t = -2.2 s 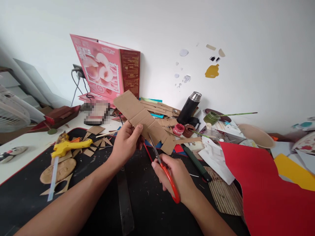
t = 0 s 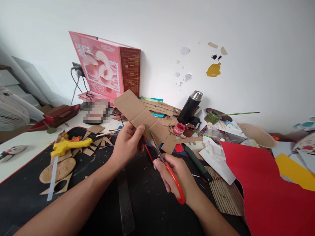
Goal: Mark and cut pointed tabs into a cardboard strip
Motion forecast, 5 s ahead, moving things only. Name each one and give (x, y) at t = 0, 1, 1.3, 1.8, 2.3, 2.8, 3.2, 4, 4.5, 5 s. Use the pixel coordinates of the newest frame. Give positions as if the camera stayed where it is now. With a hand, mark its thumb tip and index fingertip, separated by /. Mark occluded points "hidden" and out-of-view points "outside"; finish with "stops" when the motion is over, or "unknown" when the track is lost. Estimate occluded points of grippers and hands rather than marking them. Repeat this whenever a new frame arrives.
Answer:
brown cardboard strip: (141, 118) (142, 119) (143, 119) (142, 119) (141, 118) (141, 118) (143, 120) (147, 123) stops
right hand: (150, 162)/(157, 171) (153, 162)/(159, 172) (153, 162)/(161, 173) (150, 162)/(154, 169) (145, 173)/(151, 165) (148, 175)/(148, 162) (147, 165)/(151, 164) (152, 160)/(161, 171) (155, 159)/(159, 171) (155, 159)/(161, 171)

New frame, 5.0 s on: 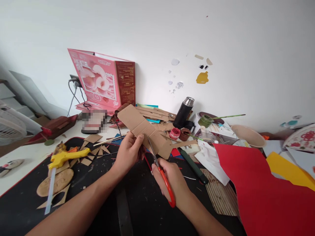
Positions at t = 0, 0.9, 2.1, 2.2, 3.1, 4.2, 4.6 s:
brown cardboard strip: (144, 130) (142, 131) (136, 127) (136, 127) (138, 127) stops
right hand: (152, 165)/(158, 176) (147, 167)/(152, 173) (145, 177)/(146, 169) (145, 180)/(145, 170) (141, 180)/(146, 170) (149, 167)/(155, 176) (149, 167)/(154, 175)

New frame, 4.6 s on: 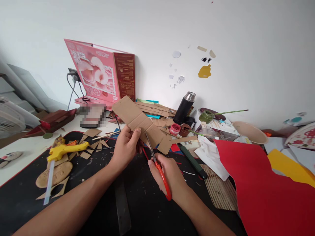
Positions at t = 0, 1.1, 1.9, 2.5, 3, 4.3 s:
brown cardboard strip: (138, 122) (136, 120) (130, 118) (147, 131) (155, 129) (136, 123)
scissors with red and yellow handles: (157, 165) (156, 166) (165, 159) (174, 152) (178, 151) (167, 157)
left hand: (145, 126)/(141, 129) (143, 125)/(138, 129) (130, 121)/(124, 126) (150, 133)/(144, 137) (159, 146)/(153, 152) (138, 122)/(133, 126)
right hand: (148, 161)/(153, 169) (139, 191)/(146, 165) (151, 152)/(154, 156) (164, 145)/(163, 148) (165, 143)/(168, 146) (155, 151)/(156, 155)

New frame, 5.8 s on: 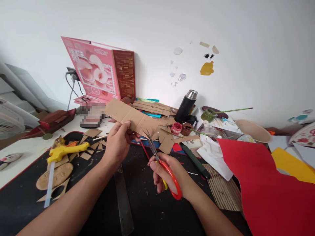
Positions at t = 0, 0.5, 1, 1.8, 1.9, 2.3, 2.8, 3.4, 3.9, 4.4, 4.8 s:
brown cardboard strip: (132, 119) (134, 121) (143, 125) (143, 125) (144, 125) (144, 125) (143, 126) (144, 125) (138, 122) (113, 112) (128, 117)
scissors with red and yellow handles: (159, 163) (159, 163) (160, 163) (159, 163) (161, 162) (160, 162) (159, 163) (159, 162) (157, 162) (154, 165) (165, 158)
left hand: (132, 122)/(130, 125) (138, 124)/(135, 128) (146, 127)/(141, 133) (146, 127)/(141, 134) (146, 127)/(141, 134) (148, 127)/(141, 134) (147, 127)/(141, 133) (147, 127)/(141, 132) (141, 125)/(138, 130) (117, 116)/(113, 125) (127, 118)/(120, 124)
right hand: (146, 161)/(149, 166) (146, 161)/(148, 165) (147, 160)/(149, 165) (144, 160)/(151, 166) (145, 160)/(150, 166) (147, 159)/(151, 166) (148, 160)/(151, 166) (147, 161)/(152, 166) (144, 165)/(149, 165) (142, 171)/(146, 169) (151, 155)/(155, 158)

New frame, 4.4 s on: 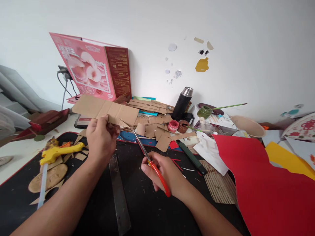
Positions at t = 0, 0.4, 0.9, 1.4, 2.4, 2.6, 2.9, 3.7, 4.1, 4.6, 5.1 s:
brown cardboard strip: (106, 111) (123, 115) (142, 129) (151, 125) (122, 107) (117, 106) (128, 110) (129, 111) stops
scissors with red and yellow handles: (151, 163) (161, 156) (168, 150) (169, 148) (152, 164) stops
left hand: (111, 115)/(107, 124) (121, 117)/(115, 122) (141, 130)/(137, 132) (149, 131)/(143, 136) (120, 113)/(120, 118) (115, 112)/(115, 117) (123, 116)/(124, 121) (125, 117)/(123, 121) (124, 117)/(122, 120) (123, 117)/(120, 120) (125, 117)/(124, 121)
right hand: (138, 169)/(143, 167) (147, 153)/(151, 156) (158, 144)/(160, 151) (158, 144)/(163, 153) (139, 165)/(141, 166) (137, 167)/(141, 168) (135, 170)/(140, 169) (137, 170)/(139, 168) (136, 176)/(137, 166) (143, 162)/(138, 165) (141, 168)/(139, 164)

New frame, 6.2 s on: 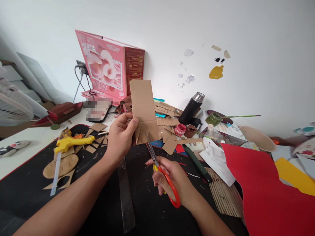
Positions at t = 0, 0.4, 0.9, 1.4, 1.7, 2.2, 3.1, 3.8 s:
left hand: (140, 117)/(136, 121) (140, 117)/(136, 121) (136, 115)/(134, 119) (135, 114)/(132, 117) (139, 117)/(135, 120) (143, 118)/(138, 123) stops
right hand: (149, 172)/(145, 166) (150, 172)/(145, 167) (150, 174)/(145, 165) (148, 184)/(144, 161) (154, 170)/(146, 164) (151, 171)/(145, 166) (150, 171)/(145, 166) (148, 171)/(145, 167)

